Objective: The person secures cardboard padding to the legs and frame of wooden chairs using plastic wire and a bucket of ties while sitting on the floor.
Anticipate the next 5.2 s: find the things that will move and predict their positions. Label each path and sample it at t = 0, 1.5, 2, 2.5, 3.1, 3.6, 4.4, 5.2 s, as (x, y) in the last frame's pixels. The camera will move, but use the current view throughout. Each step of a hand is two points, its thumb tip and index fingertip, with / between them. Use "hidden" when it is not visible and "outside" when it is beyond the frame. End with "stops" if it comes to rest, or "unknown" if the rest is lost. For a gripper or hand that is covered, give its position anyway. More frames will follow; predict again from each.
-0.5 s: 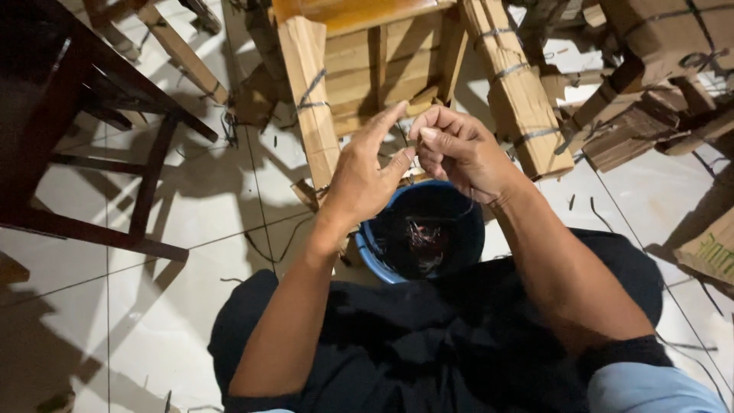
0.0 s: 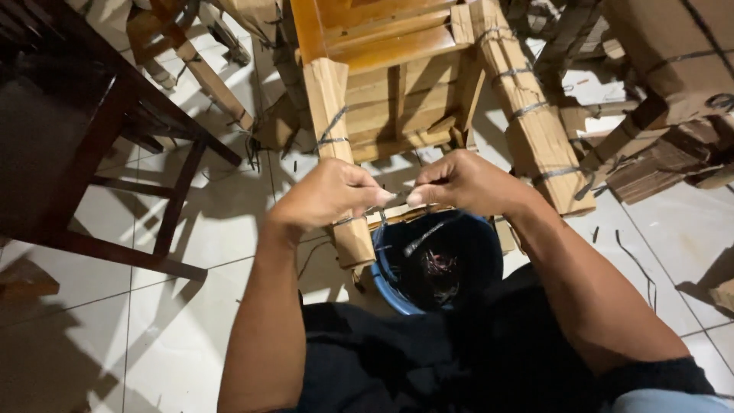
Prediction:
gray plastic tie strip: (399, 198) (351, 124) (346, 97) (339, 87) (335, 81) (331, 82) (320, 81) (326, 78)
left hand: (381, 196)/(380, 201) (313, 140)/(325, 142) (315, 92)/(311, 88) (336, 86)/(337, 85) (342, 86)/(339, 95) (319, 73)/(312, 95) (303, 73)/(299, 64) (317, 84)/(321, 89)
right hand: (413, 195)/(422, 202) (328, 113)/(322, 116) (355, 93)/(356, 108) (347, 69)/(351, 84) (336, 67)/(347, 80) (341, 73)/(350, 86) (325, 87)/(320, 79) (325, 77)/(330, 85)

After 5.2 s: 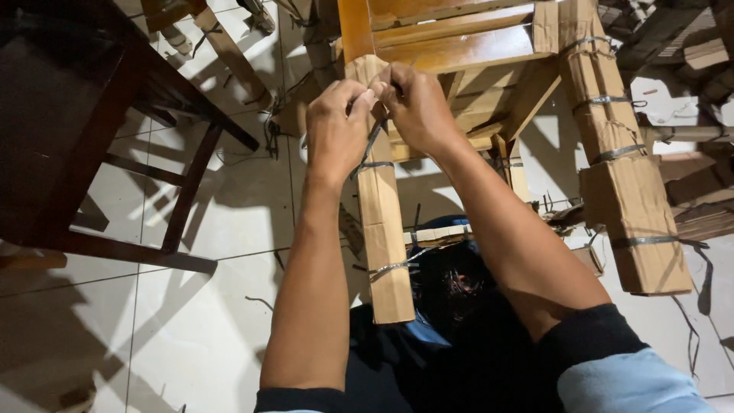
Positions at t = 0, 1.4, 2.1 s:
left hand: (365, 97)/(369, 102) (375, 91)/(377, 90) (369, 85)/(371, 85)
right hand: (376, 90)/(381, 101) (436, 47)/(428, 73) (377, 88)/(382, 94)

